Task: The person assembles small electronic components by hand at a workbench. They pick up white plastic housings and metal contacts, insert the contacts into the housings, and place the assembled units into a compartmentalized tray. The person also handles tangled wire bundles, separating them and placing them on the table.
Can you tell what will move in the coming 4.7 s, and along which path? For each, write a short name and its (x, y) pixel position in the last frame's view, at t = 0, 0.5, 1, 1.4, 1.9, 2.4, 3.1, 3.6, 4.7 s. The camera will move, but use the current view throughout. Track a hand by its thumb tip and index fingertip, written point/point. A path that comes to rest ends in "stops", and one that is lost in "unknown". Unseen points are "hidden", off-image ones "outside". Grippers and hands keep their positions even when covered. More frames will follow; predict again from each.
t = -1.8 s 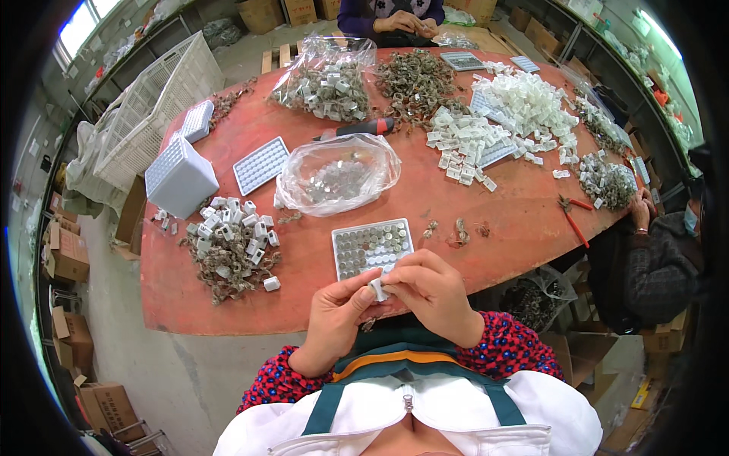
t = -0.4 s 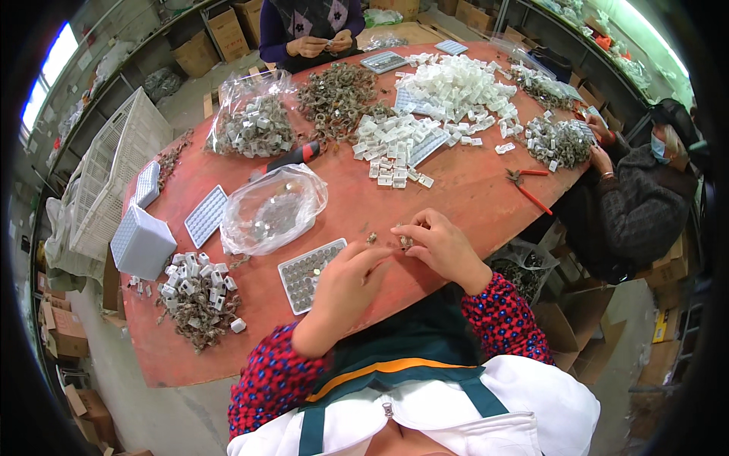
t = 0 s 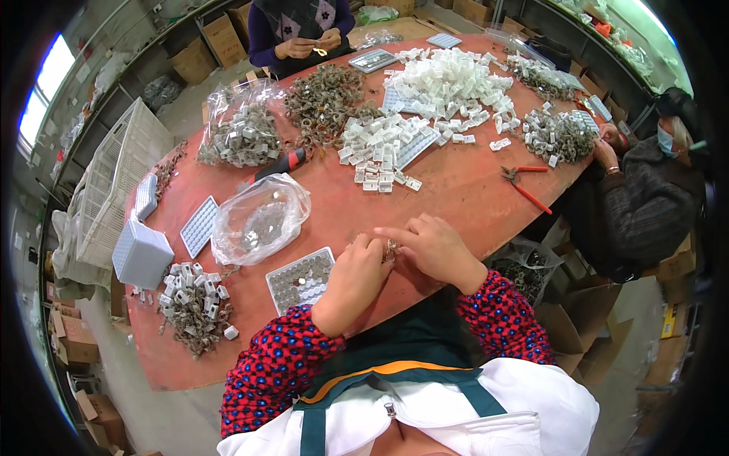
tangled wire bundle: (391, 249) (393, 264) (395, 264) (395, 272) (399, 273) (399, 267) (398, 276) (397, 284) (417, 238)
left hand: (393, 263)/(383, 250) (378, 271)/(374, 247) (377, 280)/(380, 263) (375, 281)/(381, 263) (375, 282)/(383, 267) (374, 281)/(386, 269) (377, 281)/(389, 272) (377, 279)/(385, 264) (388, 269)/(390, 260)
right hand: (403, 250)/(393, 241) (406, 257)/(395, 257) (408, 255)/(393, 263) (409, 259)/(397, 267) (399, 277)/(392, 265) (408, 257)/(399, 248) (406, 269)/(397, 260) (403, 275)/(397, 267) (405, 277)/(398, 264)

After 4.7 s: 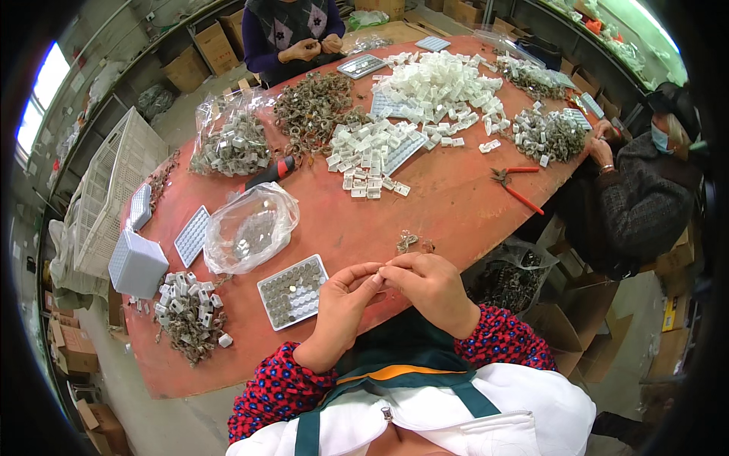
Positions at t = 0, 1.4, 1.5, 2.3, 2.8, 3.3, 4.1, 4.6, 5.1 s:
metal contact with coiled wire: (380, 279) (426, 250) (424, 251) (345, 305) (331, 329) (319, 326) (316, 328) (291, 320) (298, 317)
white hinged plastic housing: hidden (374, 191) (370, 199) (324, 313) (316, 331) (304, 326) (304, 326) (278, 314) (293, 307)
left hand: (377, 275)/(380, 266) (372, 198)/(366, 186) (368, 204)/(361, 192) (344, 315)/(335, 297) (336, 338)/(330, 319) (322, 334)/(321, 313) (317, 335)/(310, 313) (282, 321)/(285, 305) (296, 322)/(294, 305)
right hand: (395, 283)/(387, 270) (430, 247)/(427, 240) (427, 248)/(425, 242) (354, 301)/(349, 294) (340, 331)/(332, 322) (334, 341)/(320, 327) (329, 332)/(333, 326) (327, 291)/(333, 286) (325, 292)/(326, 285)

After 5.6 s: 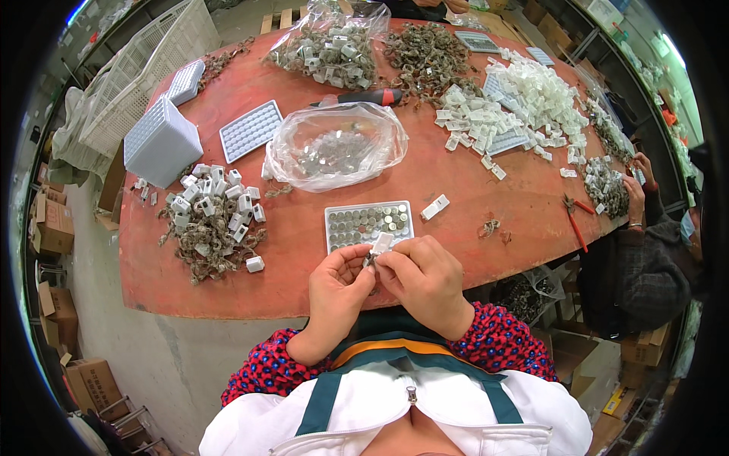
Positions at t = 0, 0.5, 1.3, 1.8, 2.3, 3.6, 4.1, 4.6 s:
white hinged plastic housing: (379, 247) (370, 245) (376, 245) (367, 246) (375, 245) (378, 248) (378, 254) (377, 270)
left hand: (370, 267)/(369, 248) (364, 263)/(362, 250) (368, 266)/(365, 249) (362, 263)/(358, 250) (366, 262)/(363, 248) (369, 262)/(366, 252) (373, 272)/(373, 240) (374, 284)/(376, 250)
right hand: (385, 266)/(385, 259) (399, 239)/(403, 233) (385, 267)/(382, 258) (395, 237)/(397, 228) (386, 263)/(390, 256) (388, 249)/(387, 221) (391, 267)/(386, 252) (393, 283)/(385, 266)

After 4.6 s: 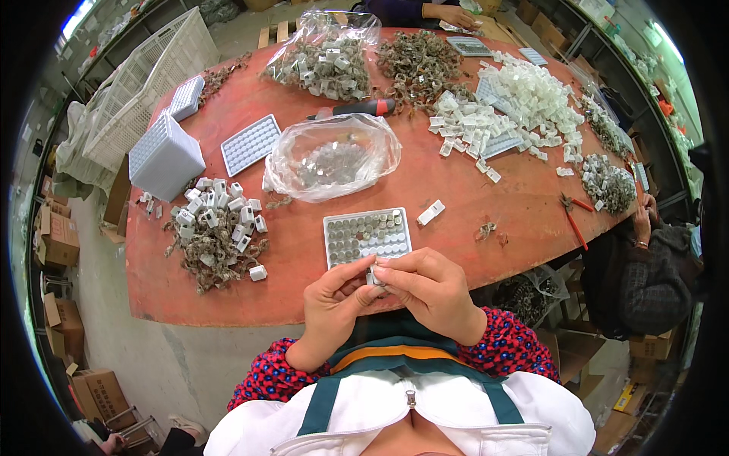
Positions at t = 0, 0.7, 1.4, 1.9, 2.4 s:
white hinged plastic housing: (375, 276) (375, 279) (348, 266) (345, 256) (338, 257)
left hand: (372, 289)/(373, 257) (375, 289)/(375, 261) (345, 279)/(342, 249) (324, 256)/(338, 240) (317, 254)/(334, 242)
right hand: (390, 288)/(381, 271) (385, 298)/(381, 276) (340, 163)/(339, 155) (354, 155)/(350, 148) (351, 147)/(350, 145)

